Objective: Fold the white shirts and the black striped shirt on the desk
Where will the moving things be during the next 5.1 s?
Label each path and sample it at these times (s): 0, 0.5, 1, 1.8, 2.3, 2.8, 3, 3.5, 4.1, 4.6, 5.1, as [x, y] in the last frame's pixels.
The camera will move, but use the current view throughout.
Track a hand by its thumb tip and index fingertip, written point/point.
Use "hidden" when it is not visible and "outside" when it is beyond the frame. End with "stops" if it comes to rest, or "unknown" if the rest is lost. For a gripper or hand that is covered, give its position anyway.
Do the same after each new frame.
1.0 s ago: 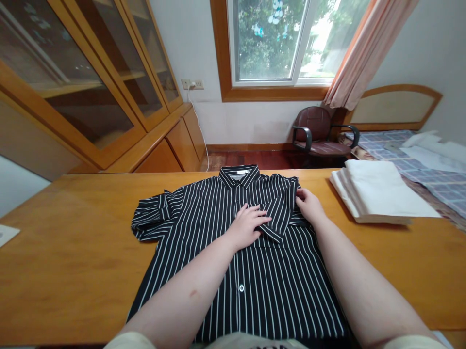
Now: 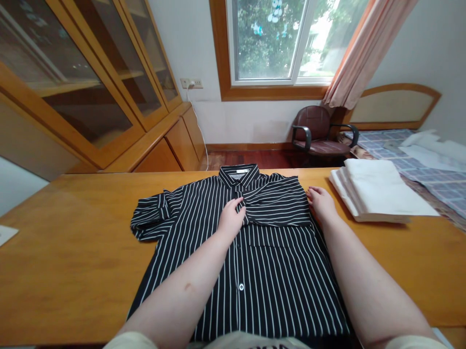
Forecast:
left hand: [243, 207]/[243, 198] [240, 207]/[240, 196] [242, 207]/[241, 198] [249, 211]/[244, 198] [242, 210]/[238, 195] [258, 222]/[253, 203] stops
right hand: [309, 190]/[308, 186] [303, 195]/[306, 200] [301, 197]/[305, 198] [290, 198]/[291, 187] [290, 200]/[294, 188] [278, 211]/[279, 195] [282, 206]/[285, 192] [295, 197]/[304, 188] [264, 202]/[266, 186] [285, 184]/[297, 176] [249, 187]/[254, 180]

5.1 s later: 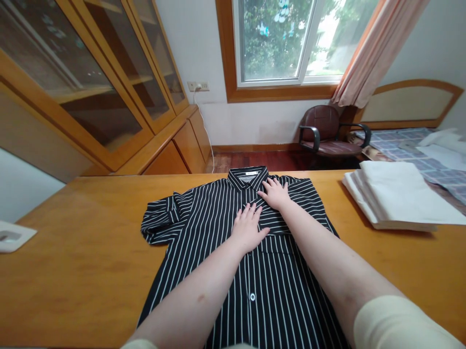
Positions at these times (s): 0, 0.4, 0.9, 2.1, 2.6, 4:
right hand: [258, 190]/[262, 182] [268, 189]/[268, 180] [301, 191]/[305, 181] [259, 217]/[256, 204] [260, 213]/[257, 203] [255, 222]/[250, 212]

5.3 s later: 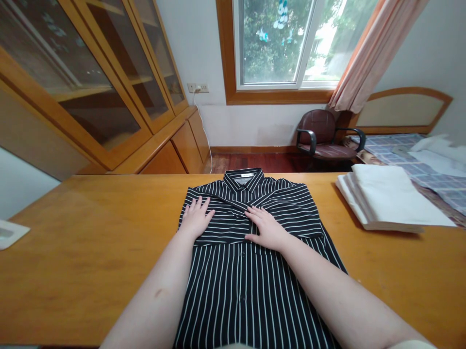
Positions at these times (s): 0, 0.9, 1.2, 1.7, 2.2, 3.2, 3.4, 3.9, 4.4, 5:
right hand: [246, 238]/[243, 213] [246, 229]/[248, 208] [250, 223]/[255, 205] [251, 222]/[255, 205] [250, 222]/[254, 203] [304, 185]/[311, 177] [301, 186]/[306, 177] [304, 183]/[304, 183] [318, 199]/[318, 200] [299, 207]/[295, 199]

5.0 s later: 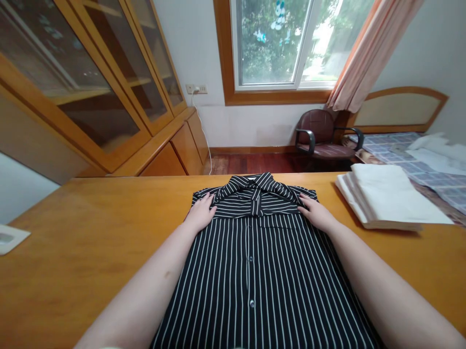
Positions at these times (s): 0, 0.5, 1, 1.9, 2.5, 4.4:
left hand: [215, 207]/[213, 196] [202, 193]/[205, 192] [194, 195]/[195, 199] [186, 205]/[190, 204] [192, 210]/[191, 210] [197, 207]/[191, 215]
right hand: [300, 208]/[296, 200] [320, 195]/[313, 189] [326, 195]/[317, 200] [331, 207]/[326, 208] [319, 214]/[322, 219] [320, 200]/[323, 209]

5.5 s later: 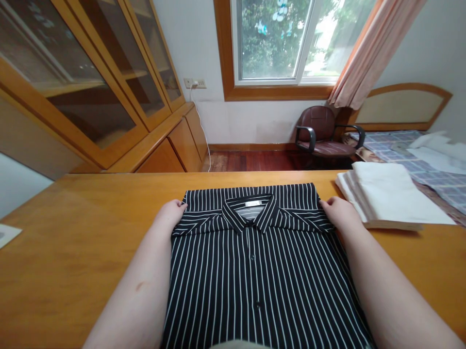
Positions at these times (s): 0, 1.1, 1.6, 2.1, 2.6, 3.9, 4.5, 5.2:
left hand: [188, 206]/[182, 209] [226, 214]/[228, 205] [226, 214]/[230, 210] [223, 241]/[234, 229] [217, 267]/[244, 229] [225, 218]/[229, 219] [212, 210]/[212, 212] [180, 206]/[178, 210]
right hand: [320, 201]/[325, 208] [294, 219]/[286, 215] [288, 224]/[277, 211] [292, 239]/[282, 227] [282, 240]/[267, 232] [292, 221]/[282, 219] [292, 208]/[292, 210] [317, 199]/[319, 206]

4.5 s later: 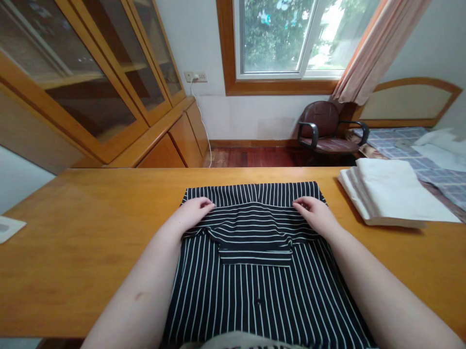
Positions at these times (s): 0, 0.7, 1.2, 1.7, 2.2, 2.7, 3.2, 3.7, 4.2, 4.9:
black striped shirt: [258, 259] [258, 259] [259, 258] [258, 259] [258, 260] [259, 260] [258, 252] [258, 243] [258, 244] [258, 247]
left hand: [213, 205]/[213, 208] [181, 202]/[179, 206] [229, 213]/[225, 195] [214, 201]/[209, 190] [216, 200]/[210, 189] [216, 200]/[211, 189] [218, 191]/[213, 181] [210, 176]/[210, 174] [205, 176]/[203, 175] [220, 211]/[228, 197]
right hand: [294, 204]/[293, 206] [319, 196]/[321, 203] [287, 213]/[288, 196] [294, 205]/[300, 191] [244, 202]/[248, 185] [285, 193]/[293, 181] [284, 185]/[291, 175] [303, 168]/[310, 167] [300, 175]/[301, 170] [290, 209]/[283, 200]

